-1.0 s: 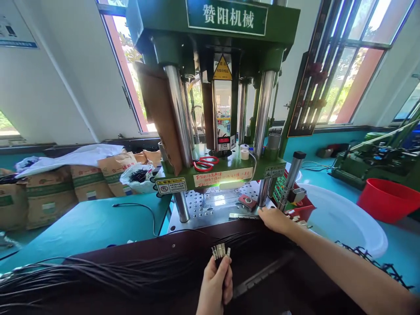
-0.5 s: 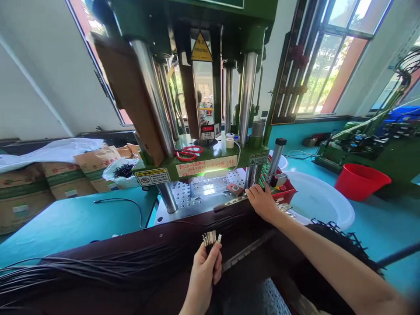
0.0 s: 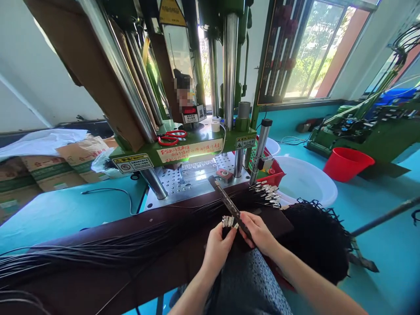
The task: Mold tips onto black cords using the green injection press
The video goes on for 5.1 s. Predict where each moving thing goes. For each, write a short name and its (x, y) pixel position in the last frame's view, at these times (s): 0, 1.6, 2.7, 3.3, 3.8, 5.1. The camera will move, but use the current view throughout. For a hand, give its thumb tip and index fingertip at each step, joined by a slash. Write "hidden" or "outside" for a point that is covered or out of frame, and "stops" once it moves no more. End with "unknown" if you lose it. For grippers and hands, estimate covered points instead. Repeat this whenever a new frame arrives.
bunch of black cords with metal plugs: hidden (225, 225) (224, 218) (220, 220) (213, 220) hidden
right hand: (240, 212)/(235, 222) (247, 218)/(240, 213) (246, 219)/(237, 215) (238, 225)/(232, 217) (240, 223)/(233, 218) unknown

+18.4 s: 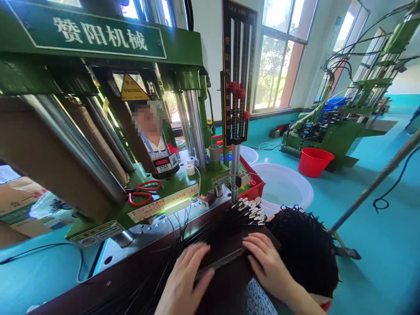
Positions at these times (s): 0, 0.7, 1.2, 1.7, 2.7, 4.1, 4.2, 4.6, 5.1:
bunch of black cords with metal plugs: hidden hidden (216, 206) (234, 207) (261, 212) (266, 217) (267, 217) (264, 222) hidden
left hand: (206, 270)/(204, 251) (209, 227)/(211, 225) (202, 221)/(203, 222) (216, 231)/(214, 241) (245, 220)/(245, 225) (239, 211)/(235, 217) (240, 212)/(237, 219) (254, 238)/(260, 262) unknown
right hand: (254, 254)/(244, 243) (246, 256)/(236, 247) (246, 254)/(235, 247) (233, 204)/(226, 201) (265, 203)/(256, 193) (266, 213)/(255, 214) (266, 213)/(255, 214) (259, 218)/(248, 215) (238, 245)/(220, 233)

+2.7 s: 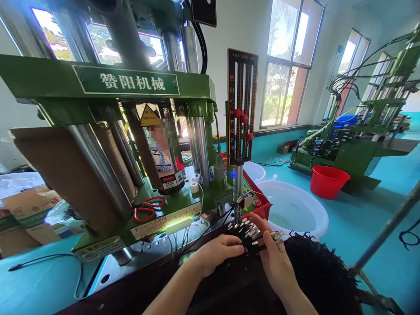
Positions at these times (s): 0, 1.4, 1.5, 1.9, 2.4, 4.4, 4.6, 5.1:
slotted metal jig bar: (215, 297) (215, 297) (215, 297) (215, 297) (215, 297) (265, 266) (240, 258) (237, 255)
bunch of black cords with metal plugs: (262, 239) (269, 246) (270, 245) (265, 251) hidden (233, 290) (233, 287) (233, 285)
left hand: (245, 247)/(245, 253) (240, 235)/(236, 241) (242, 236)/(238, 244) (254, 270)/(261, 301) unknown
right hand: (267, 230)/(257, 217) (268, 240)/(256, 240) (268, 241)/(256, 240) (260, 246)/(249, 242) (235, 278)/(217, 260) (288, 301)/(273, 277) (251, 266)/(241, 257) (247, 268)/(240, 258)

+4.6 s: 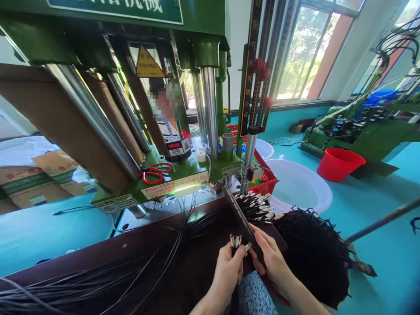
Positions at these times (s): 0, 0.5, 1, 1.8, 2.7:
bunch of black cords with metal plugs: (236, 245) (236, 243) (235, 242) (232, 239) (225, 233)

